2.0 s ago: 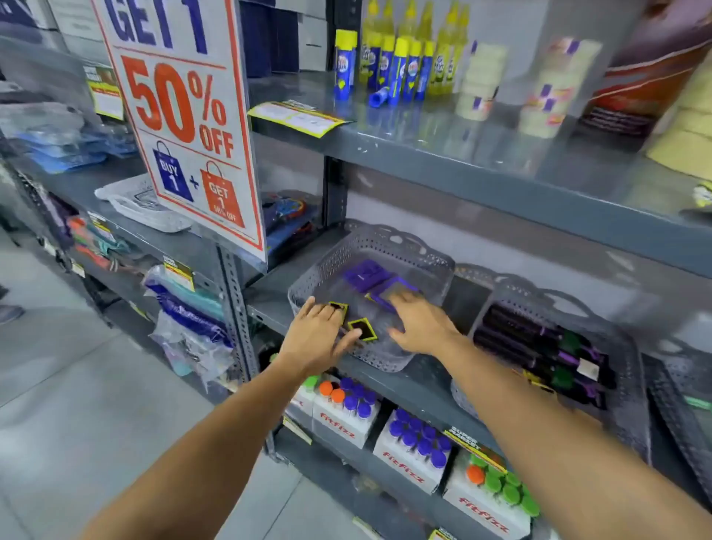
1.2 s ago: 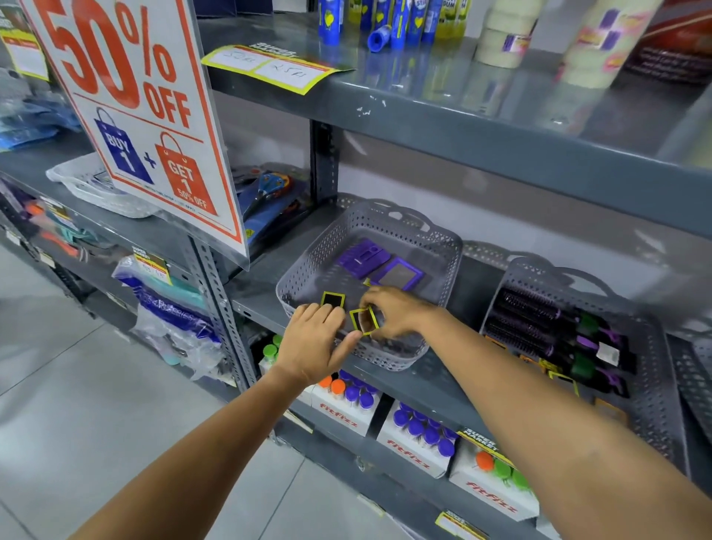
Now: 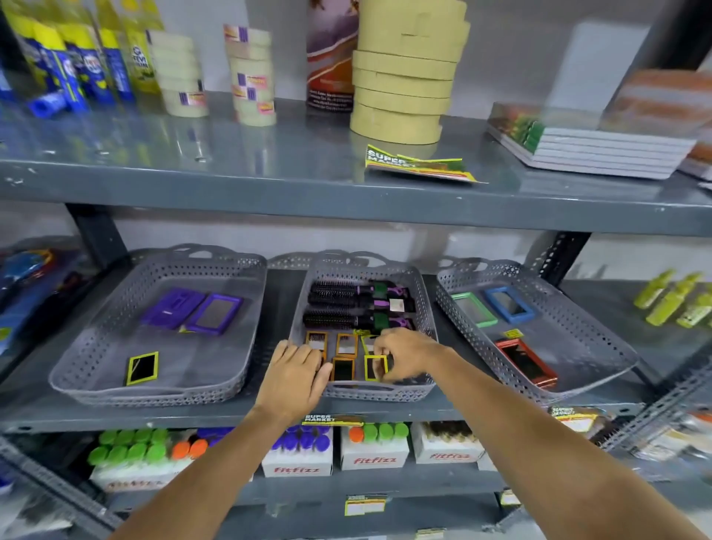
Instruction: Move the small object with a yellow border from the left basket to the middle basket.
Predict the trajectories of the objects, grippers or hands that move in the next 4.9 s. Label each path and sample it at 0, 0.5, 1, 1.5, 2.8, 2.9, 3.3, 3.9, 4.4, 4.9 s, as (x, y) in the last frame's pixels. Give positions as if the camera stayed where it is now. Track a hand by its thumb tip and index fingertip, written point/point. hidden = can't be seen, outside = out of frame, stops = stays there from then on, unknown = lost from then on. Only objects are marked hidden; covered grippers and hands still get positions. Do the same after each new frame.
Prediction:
small yellow-framed mirror: (142, 367) (142, 367) (142, 367) hidden (219, 317) (264, 306) (387, 328) (406, 374) stops
left hand: (326, 358)/(312, 371) (328, 358)/(315, 369) (308, 359)/(291, 348) (161, 360)/(147, 362) (200, 358)/(182, 365) (245, 350)/(225, 354) (321, 349)/(300, 345) (318, 351)/(300, 337) (322, 350)/(304, 336) (257, 341)/(234, 333)
right hand: (382, 379)/(380, 360) (390, 378)/(384, 365) (341, 338)/(347, 325) (190, 343)/(196, 324) (219, 335)/(227, 315) (263, 325)/(274, 306) (389, 346)/(396, 328) (423, 367)/(426, 366) (414, 372)/(425, 367) (313, 318)/(327, 296)

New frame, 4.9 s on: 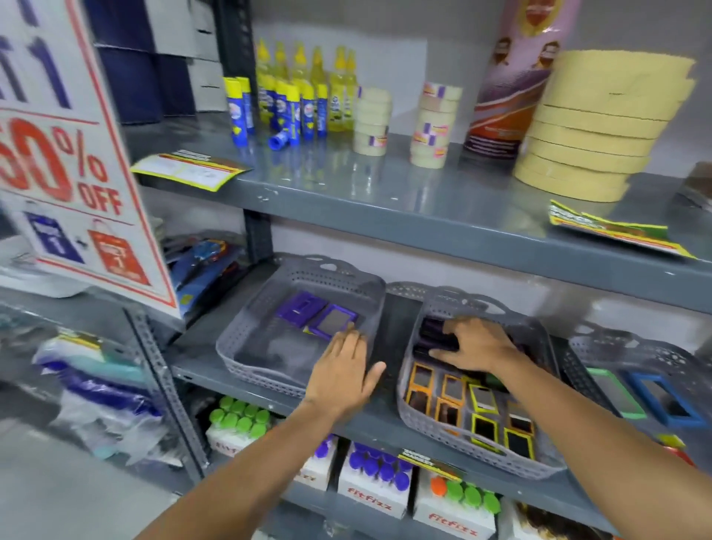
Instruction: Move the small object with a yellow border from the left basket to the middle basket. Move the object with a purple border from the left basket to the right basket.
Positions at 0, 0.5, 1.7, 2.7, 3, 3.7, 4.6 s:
purple-framed mirror: (333, 322) (330, 320) (407, 303) outside outside outside outside
left hand: (379, 361)/(356, 347) (296, 348)/(275, 338) (422, 385)/(397, 376) outside outside/(700, 538) (682, 480)/(654, 442) (299, 366)/(280, 363)
right hand: (429, 353)/(444, 334) (320, 334)/(342, 308) (411, 332)/(424, 295) outside outside (690, 432)/(677, 375) (333, 323)/(353, 292)

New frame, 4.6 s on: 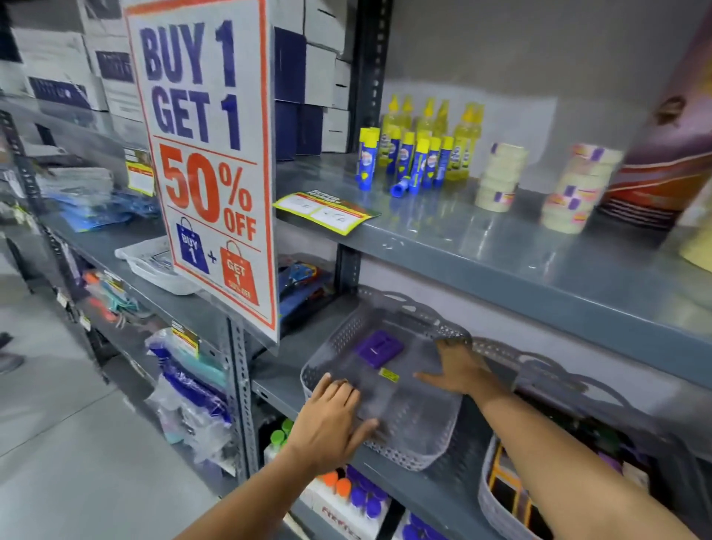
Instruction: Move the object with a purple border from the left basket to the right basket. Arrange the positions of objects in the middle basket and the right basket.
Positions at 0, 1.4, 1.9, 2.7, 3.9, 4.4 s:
purple-framed mirror: (378, 349) (559, 385) outside outside outside outside
left hand: (376, 417)/(356, 406) (515, 470)/(487, 438) outside outside outside outside/(578, 473)
right hand: (414, 375)/(437, 344) (553, 418)/(560, 374) outside outside outside (646, 499)/(660, 494)

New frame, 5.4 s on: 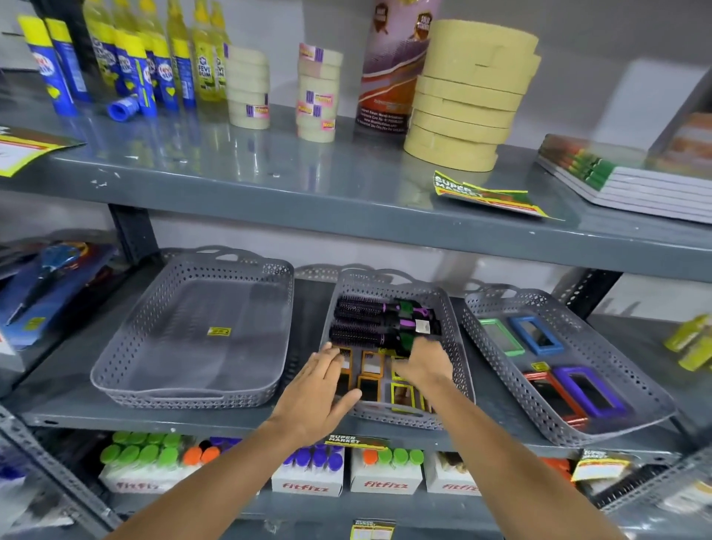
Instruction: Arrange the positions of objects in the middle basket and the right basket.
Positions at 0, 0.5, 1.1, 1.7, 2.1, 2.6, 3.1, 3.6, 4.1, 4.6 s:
gray perforated basket with large mirrors: (562, 363) (562, 363) (562, 363) (562, 363) (562, 363) (553, 364) (562, 365) (558, 367) (569, 364) (578, 362)
left hand: (360, 387)/(344, 347) (329, 363)/(320, 337) (335, 371)/(321, 346) (337, 370)/(322, 345) (335, 370)/(320, 347) (541, 377)/(506, 341) (548, 395)/(516, 370) (514, 383)/(496, 358) (509, 382)/(496, 362) (516, 378)/(509, 360)
right hand: (393, 360)/(411, 360) (460, 376)/(465, 373) (455, 359)/(450, 338) (439, 374)/(431, 375) (430, 373)/(429, 367) (612, 364)/(611, 357) (666, 393)/(650, 375) (657, 404)/(646, 388) (503, 332)/(530, 315) (490, 345)/(510, 317)

